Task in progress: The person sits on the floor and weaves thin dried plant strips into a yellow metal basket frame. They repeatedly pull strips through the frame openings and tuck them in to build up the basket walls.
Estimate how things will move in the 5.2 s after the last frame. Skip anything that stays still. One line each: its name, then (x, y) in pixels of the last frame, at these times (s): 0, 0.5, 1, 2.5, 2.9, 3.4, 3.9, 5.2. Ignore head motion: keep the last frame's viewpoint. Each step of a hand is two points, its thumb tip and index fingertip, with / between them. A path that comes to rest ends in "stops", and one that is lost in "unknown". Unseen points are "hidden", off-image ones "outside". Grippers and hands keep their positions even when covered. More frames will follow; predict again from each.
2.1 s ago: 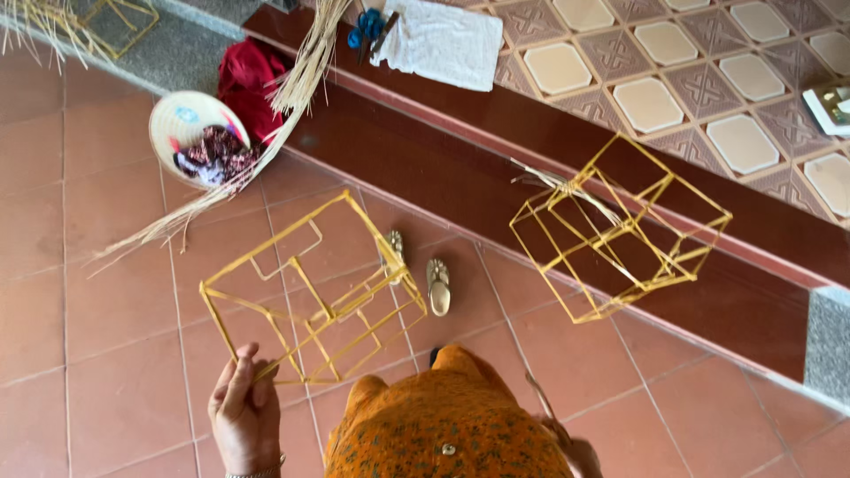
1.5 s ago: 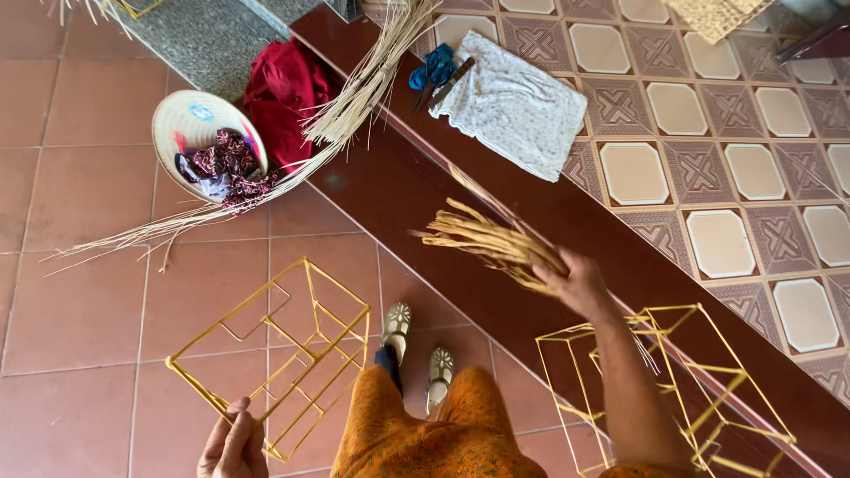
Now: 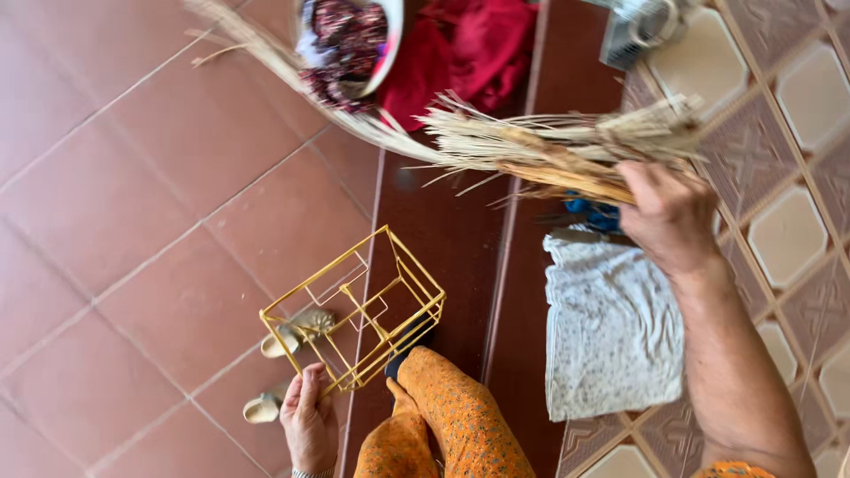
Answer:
yellow metal basket frame: (353, 308) (329, 333) (318, 324) (361, 374) (367, 392) stops
bundle of brown dried strips: (571, 173) (423, 135) (299, 138) (519, 362) (583, 448) (530, 376) (579, 355) (670, 299)
left hand: (306, 371)/(317, 364) (301, 398)/(315, 388) (290, 398)/(309, 403) (347, 422)/(312, 422) (590, 461)/(586, 399) (481, 374)/(479, 344) (486, 371)/(482, 346) (463, 399)/(463, 391)
right hand: (636, 186)/(622, 166) (439, 141)/(442, 129) (292, 143)/(306, 142) (503, 350)/(514, 346) (582, 445)/(599, 433) (598, 375)/(598, 362) (781, 329)/(793, 329) (602, 273)/(600, 272)

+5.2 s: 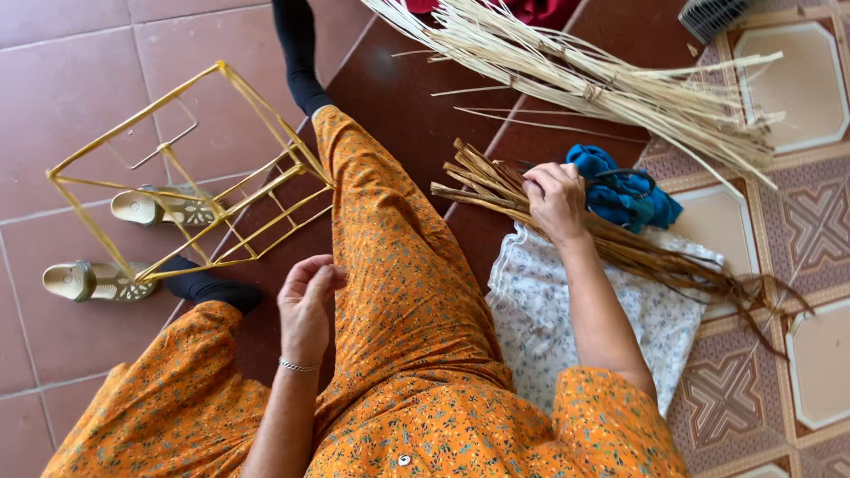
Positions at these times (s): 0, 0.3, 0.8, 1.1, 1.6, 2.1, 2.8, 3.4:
single brown dried strip: hidden (487, 243) (327, 238) (334, 247) (328, 274) (275, 284) (299, 270) (293, 247)
left hand: (328, 266)/(332, 259) (375, 247)/(376, 228) (130, 307)/(138, 308) (95, 339)/(102, 339) (259, 275)/(245, 260) (294, 284)/(275, 277) (275, 275)/(275, 273) (203, 303)/(205, 249)
right hand: (525, 183)/(524, 181) (429, 233)/(427, 231) (362, 230)/(368, 230) (400, 219)/(405, 217) (349, 255)/(336, 238) (264, 286)/(247, 285) (306, 232)/(302, 242) (354, 156)/(333, 165)

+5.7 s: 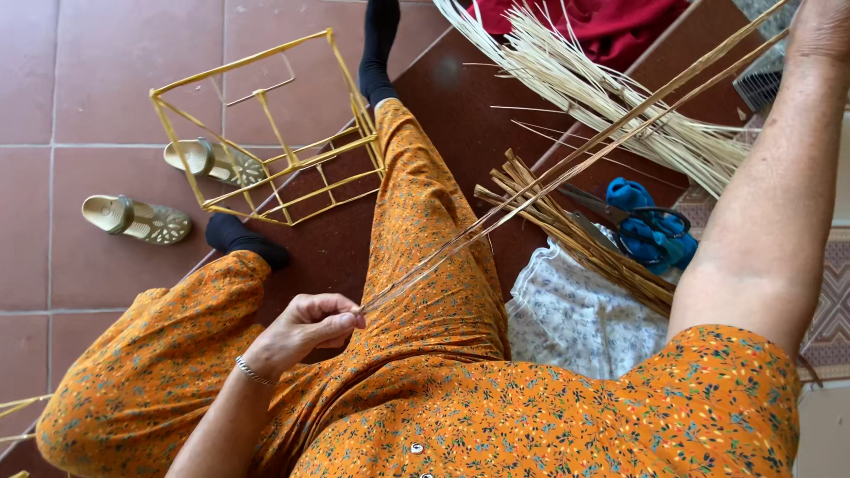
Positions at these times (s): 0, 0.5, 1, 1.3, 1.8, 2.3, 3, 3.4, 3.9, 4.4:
single brown dried strip: (571, 170) (582, 189) (596, 213) (502, 213) (499, 216) (589, 281) (511, 259) (456, 257) (461, 244) (513, 277)
split-off thin brown strip: hidden hidden hidden hidden (493, 220) (586, 289) (606, 299) stops
left hand: (352, 318)/(362, 325) (294, 287)/(286, 314) (487, 240)/(481, 174) (509, 179)/(506, 185) (426, 142)/(427, 132) (490, 210)/(498, 225) (420, 247)/(426, 255) (261, 272)/(275, 283) (265, 282)/(265, 277) (244, 270)/(230, 261)

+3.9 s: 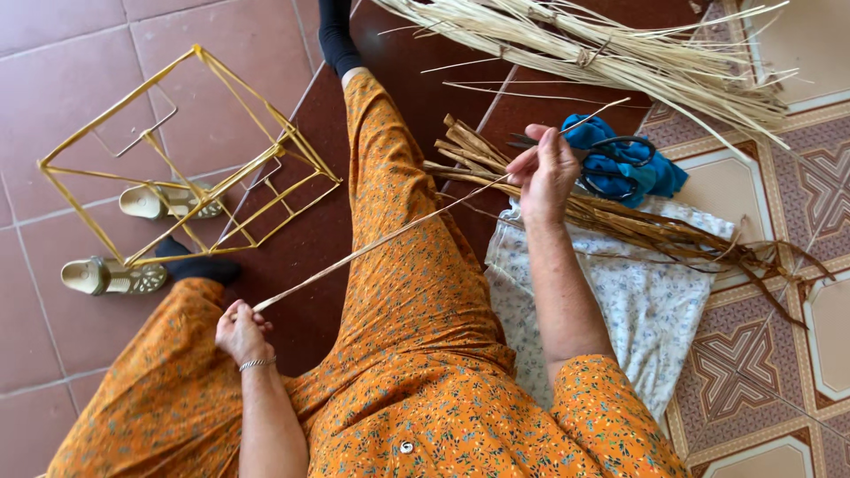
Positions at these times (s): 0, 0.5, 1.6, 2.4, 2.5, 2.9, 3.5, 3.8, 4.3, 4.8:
yellow metal basket frame: (193, 162) (193, 162) (186, 179) (225, 195) (232, 205) (219, 206) (235, 196) (238, 201) (228, 206) (210, 208)
single brown dried strip: (418, 223) (461, 249) (333, 224) (356, 225) (357, 228) (362, 258) (363, 292) (378, 288) (389, 288) (381, 361)
left hand: (245, 304)/(243, 299) (213, 301)/(198, 295) (121, 257)/(56, 262) (169, 309)/(184, 297) (178, 317)/(191, 306) (173, 313)/(157, 306) (292, 247)/(294, 267) (291, 247)/(292, 256) (290, 250)/(296, 260) (215, 287)/(211, 290)
right hand: (554, 130)/(529, 132) (500, 132)/(479, 148) (301, 125)/(298, 134) (359, 134)/(343, 133) (367, 141)/(350, 142) (353, 161)/(340, 170) (350, 171)/(340, 179) (355, 174)/(346, 180) (379, 169)/(367, 174) (338, 284)/(336, 281)

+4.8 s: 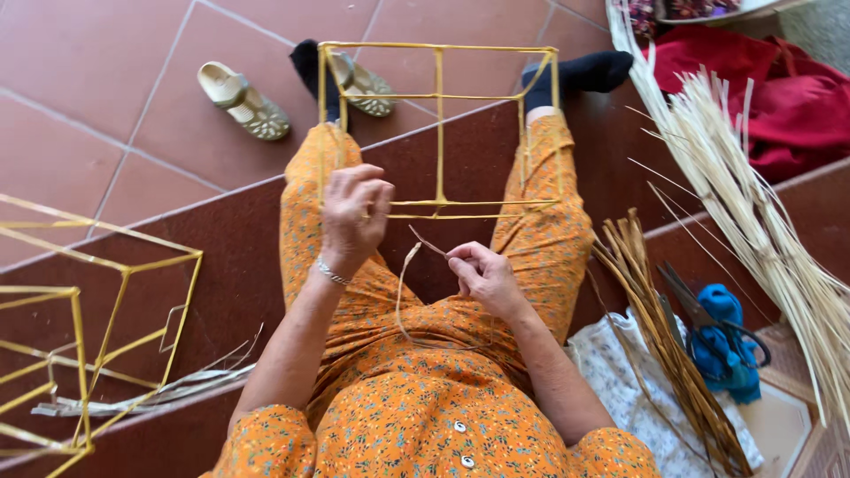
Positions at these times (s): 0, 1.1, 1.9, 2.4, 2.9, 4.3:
single brown dried strip: (438, 345) (374, 299) (386, 108) (368, 228) (334, 278) (341, 274)
left hand: (385, 188)/(381, 188) (327, 212)/(322, 203) (336, 213)/(337, 198) (344, 213)/(346, 207) (339, 222)/(322, 192) (337, 227)/(328, 195)
right hand: (454, 260)/(450, 256) (357, 246)/(354, 234) (437, 40)/(407, 45) (371, 240)/(372, 222) (331, 302)/(332, 303) (341, 296)/(337, 299)

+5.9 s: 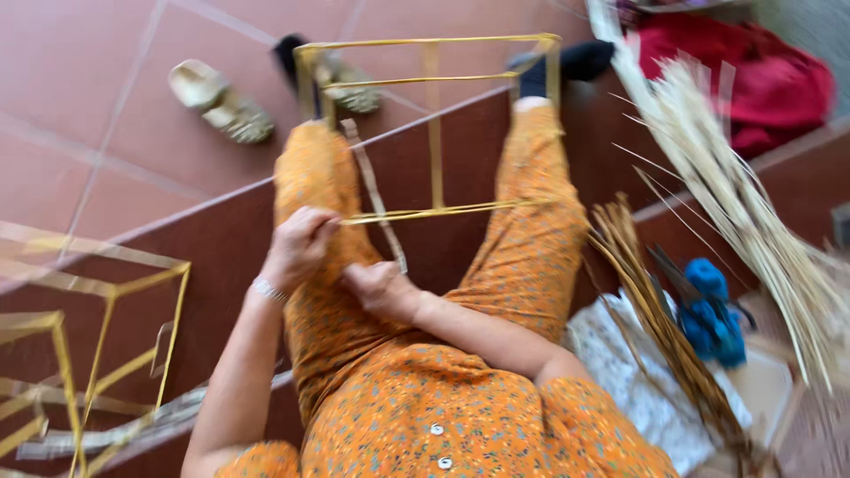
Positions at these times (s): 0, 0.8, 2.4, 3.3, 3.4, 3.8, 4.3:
yellow metal basket frame: (433, 130) (378, 129) (375, 138) (427, 145) stops
single brown dried strip: (388, 239) (369, 232) (355, 240) (405, 262) stops
tied bundle of short pale reeds: (737, 212) (737, 212) (772, 186) (551, 197) (526, 203) (498, 207) (508, 207)
left hand: (334, 222)/(333, 219) (298, 224)/(297, 228) (305, 213)/(303, 210) (374, 204)/(374, 195) (397, 193)/(395, 174) (370, 178)/(373, 174) (343, 178)/(343, 183)
right hand: (344, 283)/(354, 280) (517, 240)/(507, 237) (768, 176)/(770, 185) (545, 200)/(558, 199) (522, 202)/(533, 199) (494, 221)/(503, 192) (506, 206)/(505, 207)

